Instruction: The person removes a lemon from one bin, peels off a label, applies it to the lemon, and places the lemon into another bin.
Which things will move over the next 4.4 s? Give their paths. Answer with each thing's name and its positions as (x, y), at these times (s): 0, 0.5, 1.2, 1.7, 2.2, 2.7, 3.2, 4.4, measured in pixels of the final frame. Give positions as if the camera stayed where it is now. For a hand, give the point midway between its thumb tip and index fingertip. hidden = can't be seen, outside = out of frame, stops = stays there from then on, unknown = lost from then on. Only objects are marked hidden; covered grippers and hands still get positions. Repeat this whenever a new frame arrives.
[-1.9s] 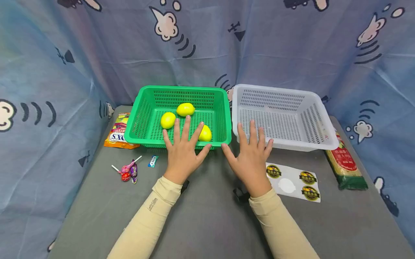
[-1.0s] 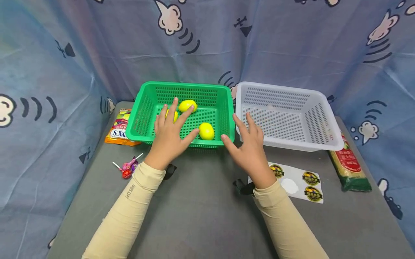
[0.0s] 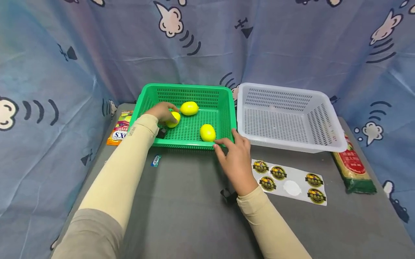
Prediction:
yellow lemon: (172, 119) (186, 109) (199, 175) (199, 175) (199, 175) (199, 175) (199, 175) hidden
white sticker backing sheet: (289, 182) (289, 182) (289, 182) (289, 182) (289, 182) (275, 189) (282, 200) (281, 195)
round black and gold sticker: (261, 167) (261, 167) (261, 167) (261, 167) (261, 167) (249, 180) (257, 189) (277, 181)
round black and gold sticker: (267, 183) (267, 183) (267, 183) (267, 183) (267, 183) (259, 198) (266, 209) (262, 200)
round black and gold sticker: (279, 173) (279, 173) (279, 173) (279, 173) (279, 173) (266, 179) hidden (270, 186)
left hand: (185, 117) (200, 108) (214, 172) (257, 172) (268, 164) (261, 180) (268, 188) (236, 173)
right hand: (222, 144) (223, 144) (223, 144) (274, 160) (280, 174) (271, 183) (272, 190) (292, 185)

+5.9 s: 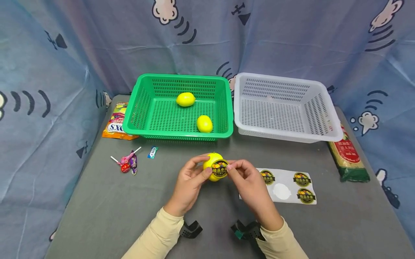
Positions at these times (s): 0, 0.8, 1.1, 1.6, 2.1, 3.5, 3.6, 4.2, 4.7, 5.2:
yellow lemon: (214, 166) (204, 160) (210, 164) (213, 166) (200, 161) (197, 162) (196, 161) (209, 144) (266, 108) (302, 116)
round black and gold sticker: (219, 169) (205, 159) (211, 163) (213, 165) (198, 158) (195, 165) (194, 163) (207, 143) (266, 107) hidden
left hand: (218, 163) (206, 153) (210, 154) (211, 158) (201, 151) (212, 161) (211, 161) (222, 140) (277, 107) (285, 109)
right hand: (234, 168) (241, 159) (221, 156) (213, 156) (221, 154) (251, 144) (267, 138) (294, 133) stops

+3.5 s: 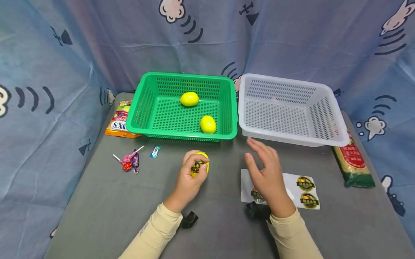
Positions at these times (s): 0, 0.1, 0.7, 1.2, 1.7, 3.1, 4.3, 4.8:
yellow lemon: (200, 164) (199, 163) (213, 146) (271, 110) (307, 119) stops
yellow lemon: (189, 99) (189, 99) (189, 99) (189, 99) (189, 99) (192, 100) (200, 170) (200, 173)
round black and gold sticker: (198, 166) (197, 165) (211, 145) (271, 109) hidden (311, 115) stops
left hand: (215, 163) (214, 163) (226, 142) (283, 109) (291, 112) (205, 98) (215, 165) (232, 171)
right hand: (255, 147) (272, 141) (299, 136) (299, 137) (299, 137) (219, 132) (219, 133) (243, 134)

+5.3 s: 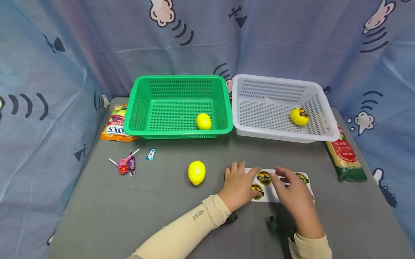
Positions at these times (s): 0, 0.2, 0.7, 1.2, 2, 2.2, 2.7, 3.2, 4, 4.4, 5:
yellow lemon: (196, 173) (196, 173) (196, 173) (196, 173) (202, 170) (209, 169) (210, 170) (205, 169) (201, 165) (194, 166) (192, 162)
white sticker backing sheet: (274, 186) (272, 185) (260, 173) (264, 174) (266, 181) stops
round black and gold sticker: (257, 192) (255, 192) (247, 183) (255, 185) (229, 174) (217, 170) (214, 171) (206, 169) (201, 162) (194, 158) (192, 161)
round black and gold sticker: (264, 178) (261, 177) (254, 166) (257, 168) hidden hidden hidden hidden (257, 177) stops
left hand: (266, 181) (264, 182) (255, 174) (257, 176) (216, 171) (220, 169) (216, 163) (207, 158) (202, 152) (202, 152) (203, 156)
right hand: (279, 170) (276, 176) (263, 181) (269, 184) (244, 173) (231, 168) (228, 169) (228, 160) (211, 164) (204, 169) (211, 167)

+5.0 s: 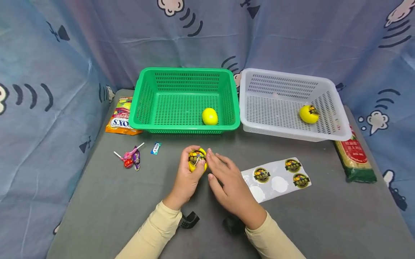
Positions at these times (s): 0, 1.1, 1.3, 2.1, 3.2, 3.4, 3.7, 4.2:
yellow lemon: (198, 160) (255, 111) (281, 106) (309, 125) stops
yellow lemon: (209, 117) (209, 117) (209, 117) (209, 117) (210, 121) (214, 102) (198, 136) (199, 165)
round black and gold sticker: (197, 158) (257, 107) (280, 106) hidden hidden hidden hidden hidden
left hand: (209, 153) (272, 110) (294, 105) (218, 138) (226, 116) (228, 103) (215, 131) (215, 159)
right hand: (216, 164) (291, 129) (290, 128) unknown

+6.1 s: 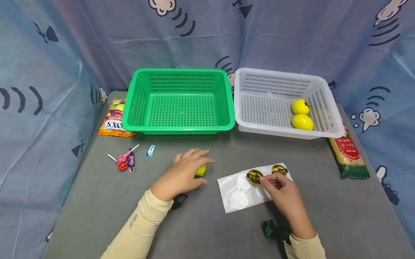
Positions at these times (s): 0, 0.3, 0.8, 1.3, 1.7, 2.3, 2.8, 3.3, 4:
yellow lemon: (198, 168) (188, 169) (209, 161) (214, 162) (214, 161) (215, 157) (216, 161) (219, 136) (265, 117)
round black and gold sticker: (255, 177) (243, 174) (217, 166) (216, 166) (216, 161) (217, 161) (218, 161) (222, 135) hidden
left hand: (218, 171) (202, 173) (216, 159) (217, 156) (215, 153) (216, 149) (218, 152) (224, 127) (279, 95)
right hand: (268, 179) (256, 177) (232, 169) (232, 166) (234, 150) (223, 147) (218, 155) (277, 129) (281, 127)

